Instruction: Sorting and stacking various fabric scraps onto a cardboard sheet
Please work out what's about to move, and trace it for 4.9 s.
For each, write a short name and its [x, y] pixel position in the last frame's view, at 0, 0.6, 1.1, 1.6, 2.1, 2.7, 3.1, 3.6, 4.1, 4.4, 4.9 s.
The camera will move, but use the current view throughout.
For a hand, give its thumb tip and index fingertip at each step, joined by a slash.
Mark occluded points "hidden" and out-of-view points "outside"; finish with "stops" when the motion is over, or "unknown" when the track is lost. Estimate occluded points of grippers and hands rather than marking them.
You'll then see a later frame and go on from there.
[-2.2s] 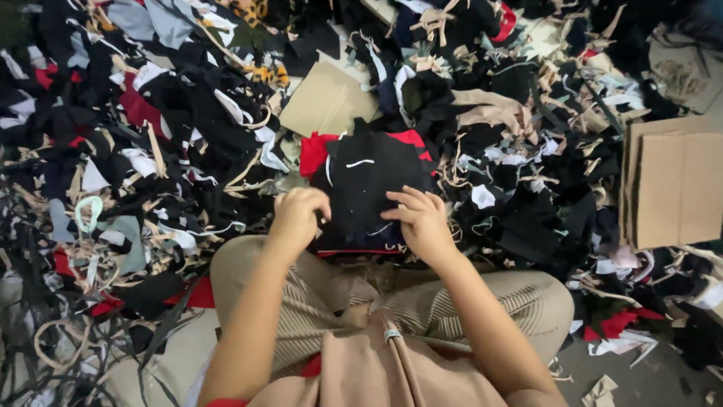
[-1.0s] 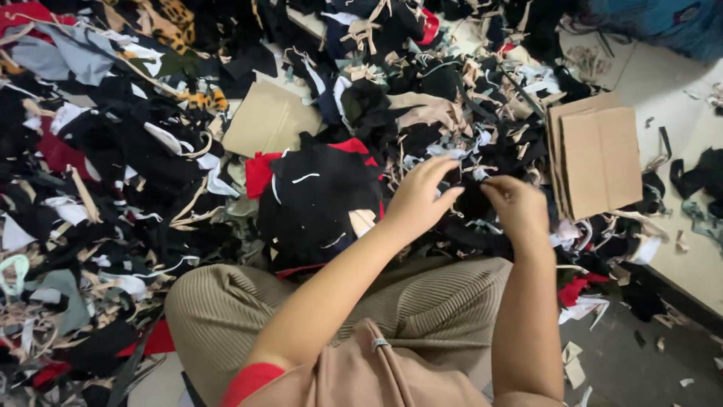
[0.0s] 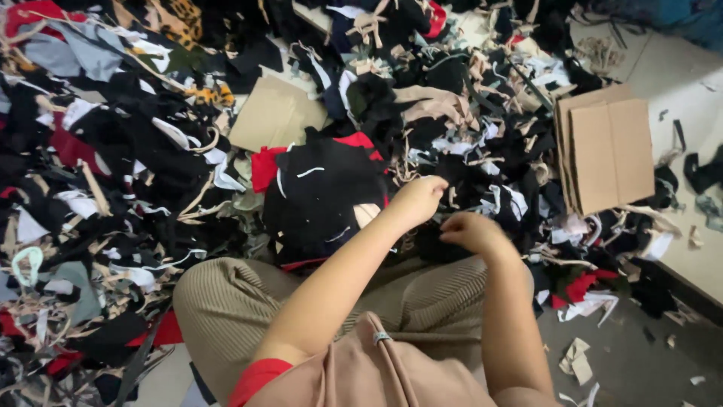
short black fabric strip: [450, 213] [455, 183] [338, 219] [332, 233] [331, 233] [324, 231] stops
beige fabric scrap: [438, 104] [438, 104] [438, 104] [438, 104] [438, 104] [438, 104] [438, 104] [438, 104] [428, 108] [427, 147] [451, 188]
left hand: [442, 191]/[449, 187] [455, 197]/[450, 176] [298, 202]/[278, 192] [280, 244]/[278, 212] [276, 244]/[271, 211] [335, 226]/[317, 197] [370, 216]/[358, 185] [427, 187]/[426, 181] [424, 166]/[426, 161] [431, 172]/[434, 169] [438, 184]/[442, 178]
right hand: [444, 235]/[446, 228] [460, 203]/[464, 196] [393, 217]/[392, 209] [391, 222]/[391, 215] [396, 221]/[397, 215] [339, 237]/[355, 199] [373, 218]/[377, 185] [433, 199]/[439, 203] [434, 121]/[447, 78] [449, 166]/[450, 162] [482, 199]/[485, 180]

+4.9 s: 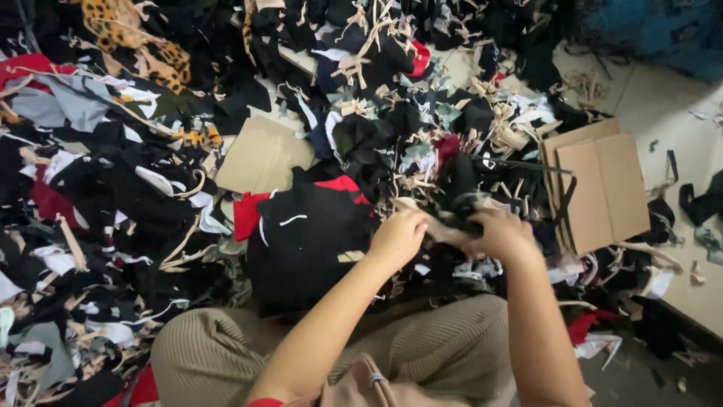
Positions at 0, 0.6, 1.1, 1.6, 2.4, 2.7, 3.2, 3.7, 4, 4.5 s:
bunch of dark mixed scraps: [424, 147] [436, 120] [443, 128] [459, 220] [442, 225] hidden hidden hidden hidden hidden
long tapered black fabric strip: hidden hidden hidden hidden [418, 188] [412, 186] [453, 204] [441, 207] [442, 173] [365, 256]
thin black strap: [565, 183] [564, 206] stops
left hand: [425, 223]/[429, 216] [427, 135]/[394, 106] [440, 162]/[426, 134] [431, 244]/[434, 230] [433, 266]/[432, 263] [423, 249]/[425, 244] [459, 213]/[442, 158] [443, 213]/[437, 175] [365, 182]/[367, 173] [246, 269]/[242, 268]
right hand: [470, 239]/[473, 218] [433, 146]/[465, 91] [453, 160]/[459, 117] [522, 219]/[506, 214] [490, 210]/[488, 205] [429, 185]/[421, 175] [455, 171]/[451, 161] [423, 177]/[425, 169] [462, 139]/[467, 134] [469, 230]/[458, 221]

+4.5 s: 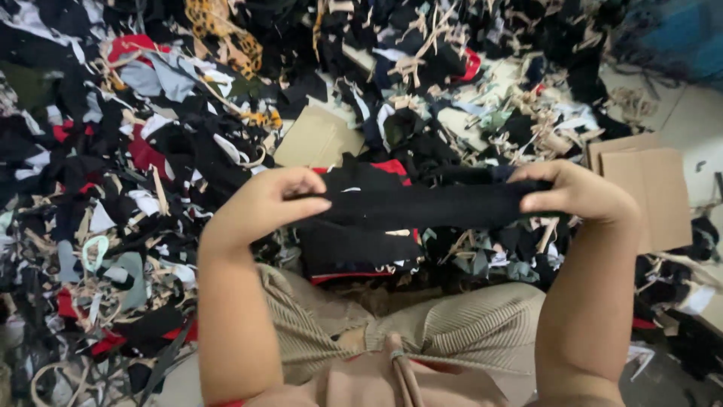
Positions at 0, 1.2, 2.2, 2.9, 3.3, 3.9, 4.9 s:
long tapered black fabric strip: [429, 206] [457, 169] hidden hidden hidden hidden hidden
wide black fabric scrap: hidden hidden hidden hidden [461, 210] [471, 187] [485, 186]
left hand: [328, 205]/[323, 205] [317, 177]/[327, 156] [460, 193]/[461, 179] [498, 203]/[504, 173] [452, 196]/[462, 176] [481, 200]/[475, 164] [457, 153]/[446, 169]
right hand: [518, 203]/[506, 197] [574, 143]/[571, 138] [482, 188]/[487, 181] [498, 149]/[493, 134] [472, 202]/[477, 197] [480, 187]/[485, 177] [495, 193]/[501, 161]

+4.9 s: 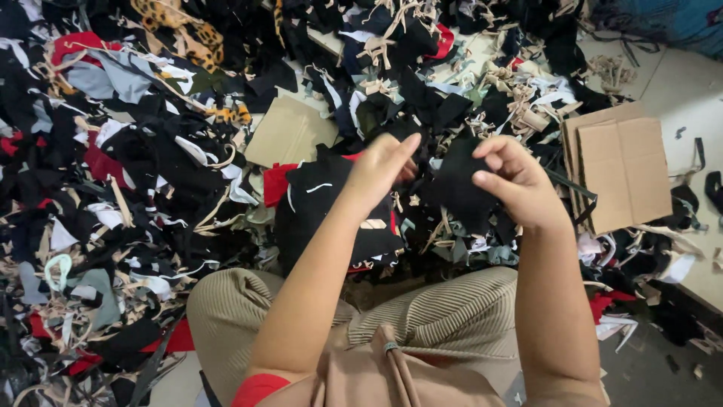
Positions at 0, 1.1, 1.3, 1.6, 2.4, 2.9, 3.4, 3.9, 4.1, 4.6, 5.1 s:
wide black fabric scrap: [454, 175] [340, 209] [332, 203] [332, 209] [367, 195] [364, 146] [357, 186] [361, 197] [363, 188] [363, 203] [360, 205]
left hand: [421, 143]/[414, 159] [296, 201]/[287, 192] [282, 199]/[264, 188] [288, 206]/[275, 187] [350, 189]/[371, 162] [368, 194]/[363, 189] [342, 220]/[339, 211] [349, 218]/[334, 205] [348, 215]/[344, 206] [351, 235]/[336, 225] [345, 246]/[330, 234]
right hand: [465, 182]/[469, 148] [380, 200]/[382, 186] [379, 170]/[382, 175] [368, 201]/[374, 187] [395, 209]/[365, 136] [365, 124]/[369, 118] [367, 170]/[361, 158] [368, 164]/[369, 149] [372, 148]/[371, 131] [368, 151]/[367, 136] [354, 161]/[356, 157]

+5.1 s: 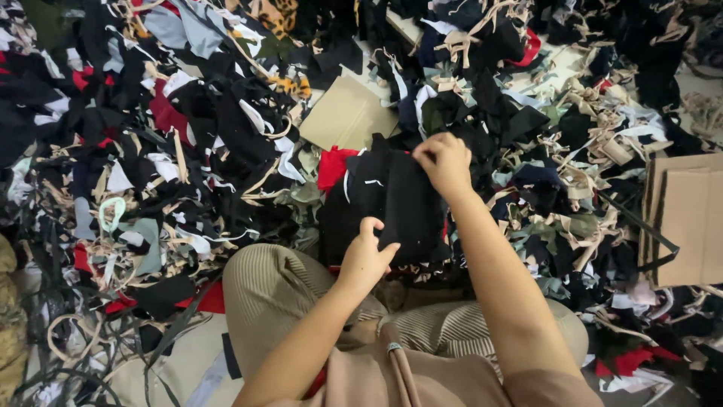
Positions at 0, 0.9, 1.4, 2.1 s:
navy fabric scrap: [537, 176] [537, 176] [537, 176] [536, 197]
left hand: [396, 245]/[381, 228] [396, 219]/[389, 187] [388, 202]/[387, 173] [483, 245]/[498, 224]
right hand: [415, 157]/[418, 154] [394, 190]/[409, 165] [393, 206]/[403, 178] [494, 245]/[530, 222]

